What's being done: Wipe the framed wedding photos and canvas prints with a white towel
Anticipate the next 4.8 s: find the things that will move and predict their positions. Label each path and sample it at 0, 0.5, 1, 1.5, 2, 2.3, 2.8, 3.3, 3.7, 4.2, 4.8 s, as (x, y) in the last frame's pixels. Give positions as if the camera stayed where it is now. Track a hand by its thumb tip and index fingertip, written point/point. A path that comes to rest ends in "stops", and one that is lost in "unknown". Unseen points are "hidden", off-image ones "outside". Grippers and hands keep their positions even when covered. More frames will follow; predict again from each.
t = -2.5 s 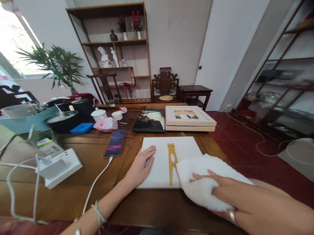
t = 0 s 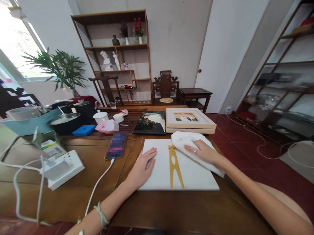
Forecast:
white towel: (195, 149) (208, 183) (189, 145) (179, 167) (173, 149) (183, 183) (182, 146) (182, 175) (171, 146) (177, 142) (207, 174)
right hand: (184, 146)/(187, 150) (207, 200)/(210, 201) (177, 152)/(175, 152) (176, 193)/(172, 189) (172, 167)/(164, 164) (180, 217)/(173, 210) (167, 153)/(164, 150) (178, 202)/(170, 196) (160, 145)/(159, 149) (167, 141)/(166, 144) (207, 195)/(199, 192)

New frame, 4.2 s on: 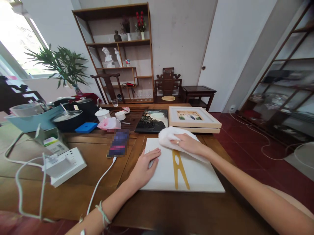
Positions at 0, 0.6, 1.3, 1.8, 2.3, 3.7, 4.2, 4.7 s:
white towel: (181, 141) (213, 175) (198, 149) (221, 138) (193, 147) (187, 153) (190, 172) (184, 144)
right hand: (171, 140)/(169, 143) (213, 197)/(204, 193) (203, 168)/(191, 164) (218, 161)/(221, 174) (194, 166)/(187, 163) (176, 172)/(176, 169) (171, 194)/(171, 189) (170, 152)/(170, 148)

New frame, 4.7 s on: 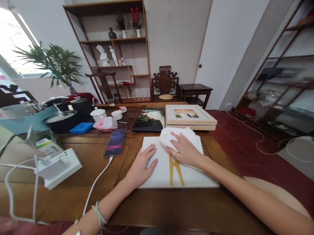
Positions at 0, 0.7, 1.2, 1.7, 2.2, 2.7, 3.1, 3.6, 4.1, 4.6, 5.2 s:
white towel: (180, 142) (183, 168) (169, 155) (179, 151) (158, 139) (189, 140) (201, 184) (187, 140) (206, 189) (186, 142) (193, 166)
left hand: (156, 160)/(158, 149) (152, 158)/(159, 149) (151, 153)/(152, 138) (155, 156)/(158, 147) (156, 159)/(161, 149) stops
right hand: (167, 150)/(166, 146) (170, 190)/(167, 183) (158, 177)/(154, 173) (169, 160)/(167, 159) (147, 138)/(150, 143) (181, 150)/(180, 148) (202, 222)/(200, 221) (184, 152)/(180, 150) (222, 224)/(208, 223) (180, 147)/(176, 144) (193, 185)/(183, 181)

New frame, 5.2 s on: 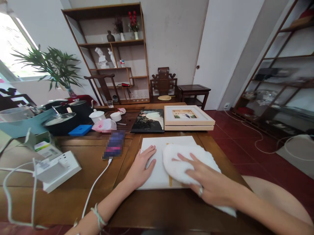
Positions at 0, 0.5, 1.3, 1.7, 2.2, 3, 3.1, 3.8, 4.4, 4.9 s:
white towel: (191, 166) (175, 146) (175, 144) (182, 179) (168, 152) (169, 144) (159, 142) (197, 155) (186, 143) (186, 190)
left hand: (155, 160)/(158, 150) (154, 160)/(159, 150) (155, 159)/(159, 150) (152, 159)/(159, 151) (150, 154)/(154, 142) (155, 160)/(161, 152) stops
right hand: (192, 185)/(182, 181) (169, 162)/(162, 157) (166, 157)/(161, 152) (179, 216)/(174, 208) (163, 175)/(159, 171) (163, 143)/(160, 148) (155, 144)/(154, 150) (199, 171)/(192, 168) (178, 150)/(173, 147) (189, 221)/(178, 221)

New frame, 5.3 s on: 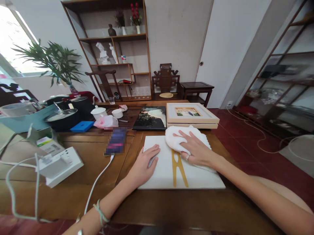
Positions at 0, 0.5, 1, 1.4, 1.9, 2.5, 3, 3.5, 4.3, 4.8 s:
white towel: (187, 142) (186, 181) (179, 145) (185, 178) (179, 146) (193, 144) (186, 153) (224, 157) (263, 188) (243, 186)
white wedding canvas print with yellow stand: (178, 161) (176, 162) (177, 162) (176, 162) (177, 162) (178, 162) (178, 163) (178, 161) (205, 157) (181, 168)
left hand: (157, 158)/(163, 151) (156, 159)/(164, 150) (158, 159)/(164, 151) (156, 160)/(163, 151) (154, 153)/(158, 141) (158, 157)/(162, 154) (144, 153)/(145, 152) (141, 146)/(141, 145) (151, 186)/(143, 165) (161, 192)/(153, 162)
right hand: (185, 155)/(179, 152) (186, 219)/(177, 208) (172, 161)/(165, 157) (187, 207)/(174, 199) (172, 164)/(165, 161) (187, 149)/(179, 147) (188, 163)/(181, 162) (214, 166)/(206, 159) (227, 161)/(220, 153) (221, 152)/(212, 152)

